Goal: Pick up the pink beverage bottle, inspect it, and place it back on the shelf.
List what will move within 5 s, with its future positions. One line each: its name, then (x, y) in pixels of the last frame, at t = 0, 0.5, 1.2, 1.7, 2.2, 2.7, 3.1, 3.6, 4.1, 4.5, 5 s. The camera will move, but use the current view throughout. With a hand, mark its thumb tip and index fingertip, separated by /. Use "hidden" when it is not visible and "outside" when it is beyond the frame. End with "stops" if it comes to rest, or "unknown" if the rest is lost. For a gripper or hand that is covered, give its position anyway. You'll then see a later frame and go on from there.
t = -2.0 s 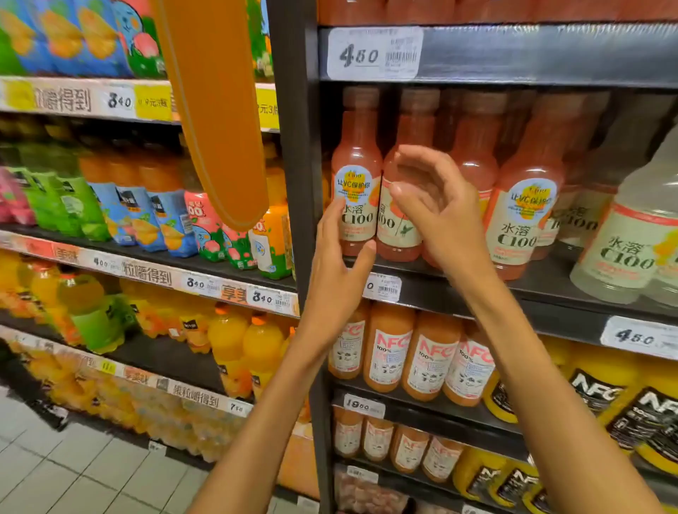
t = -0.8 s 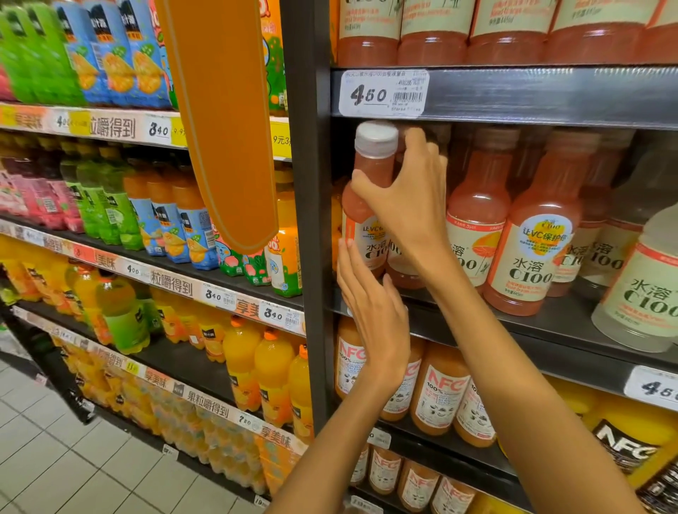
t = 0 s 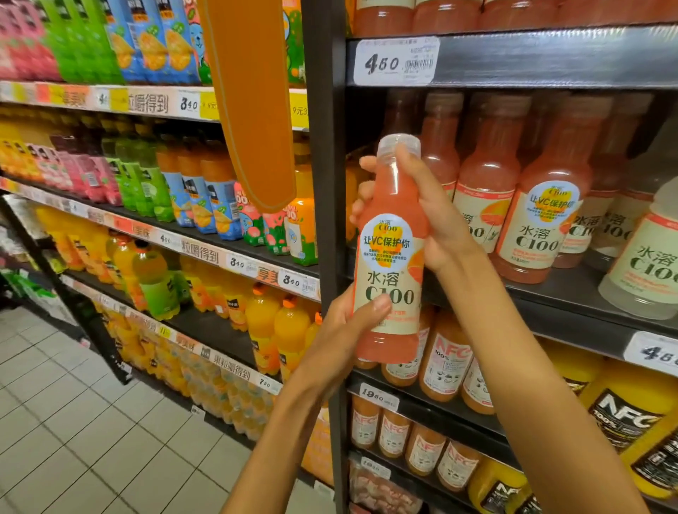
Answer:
pink C100 bottle with blue sticker: (390, 254) (372, 290) (378, 289) (371, 277) (377, 279) (384, 281) (376, 283) (377, 285) (382, 270) (386, 278) (380, 263)
left hand: (391, 296)/(403, 281) (348, 282)/(416, 312) (346, 291)/(389, 296) (347, 283)/(404, 298) unknown
right hand: (386, 151)/(357, 165) (375, 175)/(352, 194) (362, 193)/(355, 209) (356, 179)/(349, 191) unknown

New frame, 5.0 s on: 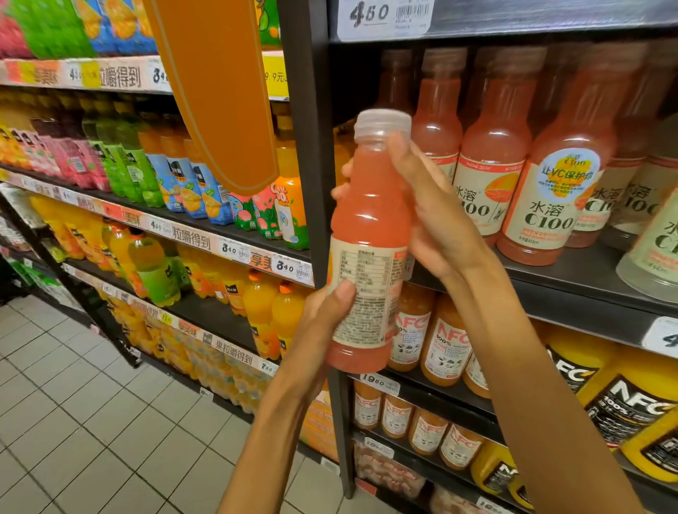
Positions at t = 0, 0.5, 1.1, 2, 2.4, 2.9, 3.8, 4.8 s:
pink C100 bottle with blue sticker: (371, 249) (383, 188) (371, 162) (375, 154) (376, 148) stops
pink C100 bottle with red-striped label: (438, 134) (438, 134) (438, 134) (438, 134) (438, 134) (438, 134) (419, 231) (448, 249)
left hand: (361, 291)/(390, 276) (401, 239)/(383, 219) (397, 224)/(353, 173) (388, 217)/(344, 179) (384, 216)/(344, 176) (383, 236)/(391, 198) (441, 301)/(426, 258) (414, 249)/(466, 269)
right hand: (383, 141)/(350, 138) (400, 86)/(375, 92) (363, 100)/(384, 65) (382, 152)/(399, 118) (413, 131)/(424, 103) (415, 120)/(451, 105) (424, 128)/(404, 118) (481, 97)/(446, 123)

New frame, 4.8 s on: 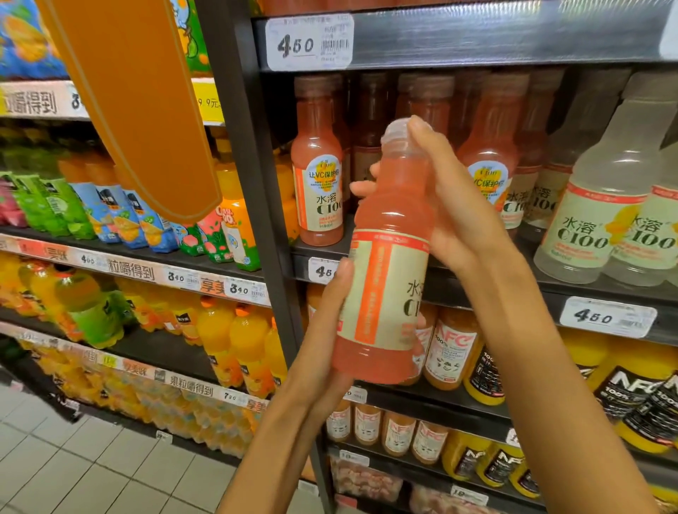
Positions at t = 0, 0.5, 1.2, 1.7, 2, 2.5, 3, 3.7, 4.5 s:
pink C100 bottle with red-striped label: (389, 260) (387, 263) (377, 284) (367, 228) (363, 250) (388, 250) (389, 249) (384, 248) (373, 195)
left hand: (359, 263)/(409, 274) (365, 265)/(406, 278) (369, 308)/(415, 286) (389, 318)/(348, 251) (382, 314)/(348, 251) (395, 313)/(371, 276) (353, 269)/(381, 270) (383, 278)/(377, 270) (387, 268)/(348, 221)
right hand: (403, 122)/(376, 144) (390, 126)/(370, 152) (357, 185)/(346, 202) (403, 139)/(361, 143) (393, 222)/(343, 181) (405, 148)/(368, 179) (388, 156)/(372, 167) (384, 157)/(375, 167) (374, 125)/(380, 113)

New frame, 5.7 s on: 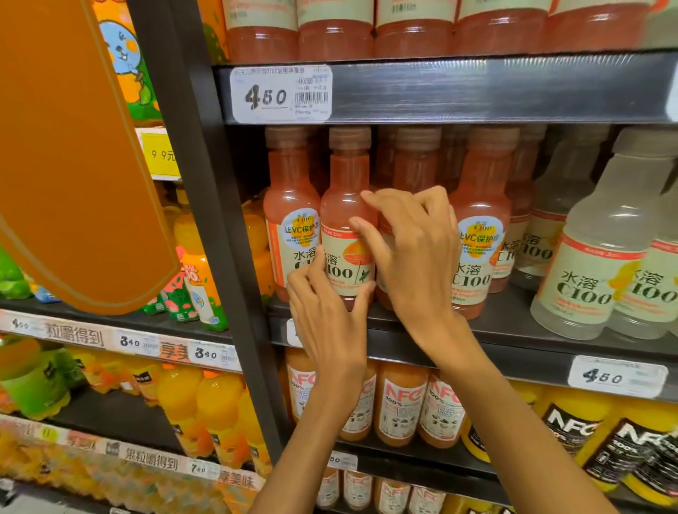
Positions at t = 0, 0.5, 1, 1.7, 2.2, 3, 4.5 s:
pink C100 bottle with red-striped label: (414, 178) (414, 178) (410, 236) (421, 381) (461, 398) (459, 380) (467, 342)
left hand: (369, 283)/(316, 250) (374, 285)/(333, 259) (397, 304)/(356, 257) (408, 381)/(423, 356) (387, 353)/(436, 360) (421, 366)/(440, 352) (475, 452)/(433, 360)
right hand: (355, 216)/(372, 193) (406, 196)/(417, 180) (374, 214)/(414, 152) (415, 201)/(355, 225) (433, 203)/(388, 219) (416, 184)/(403, 196) (438, 171)/(404, 184)

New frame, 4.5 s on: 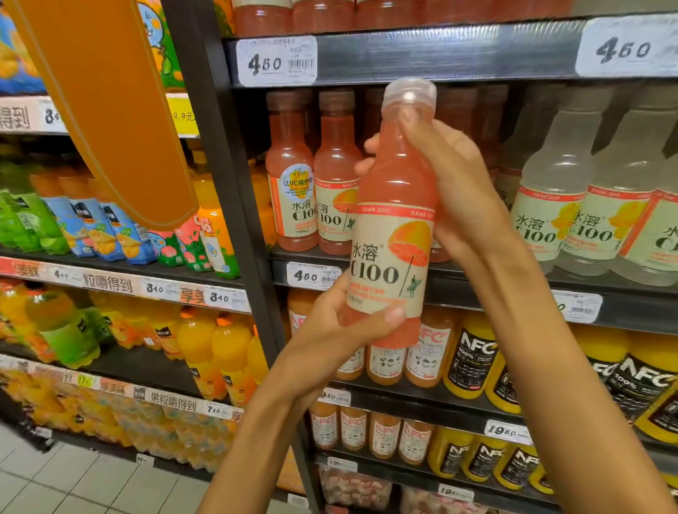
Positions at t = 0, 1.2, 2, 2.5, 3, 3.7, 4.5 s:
pink C100 bottle with red-striped label: (394, 223) (394, 235) (402, 258) (384, 255) (388, 191) (388, 186) (389, 180)
left hand: (412, 318)/(396, 274) (393, 276)/(396, 262) (383, 262)/(423, 275) (362, 252)/(421, 271) (409, 260)/(367, 218) (399, 239)/(361, 211) (403, 233)/(373, 197)
right hand: (394, 118)/(375, 135) (416, 134)/(381, 147) (405, 144)/(371, 159) (412, 150)/(372, 167) (391, 118)/(399, 108) (383, 153)/(411, 124) (455, 133)/(478, 128)

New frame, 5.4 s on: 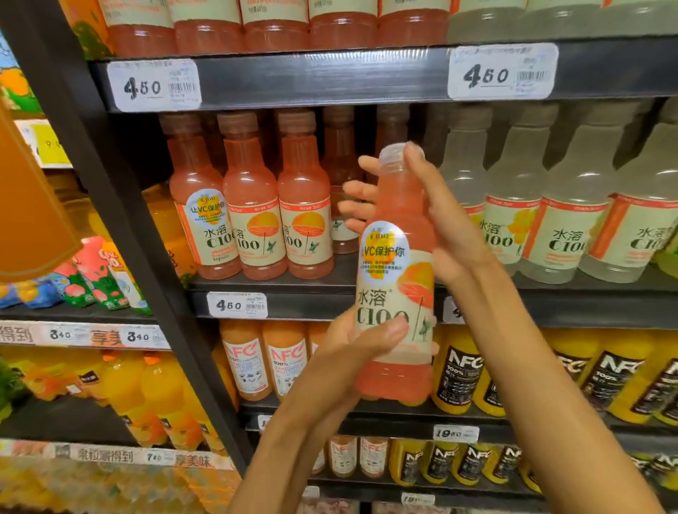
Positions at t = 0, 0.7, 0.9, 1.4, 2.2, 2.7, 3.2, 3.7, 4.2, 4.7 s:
pink C100 bottle with blue sticker: (396, 281) (436, 281) (416, 268) (409, 265) (395, 260) (414, 294) (403, 280) (400, 290) (391, 276) (378, 214)
left hand: (415, 332)/(415, 308) (404, 290)/(436, 293) (406, 280)/(428, 278) unknown
right hand: (399, 145)/(357, 165) (426, 144)/(410, 161) (398, 135)/(386, 160) unknown

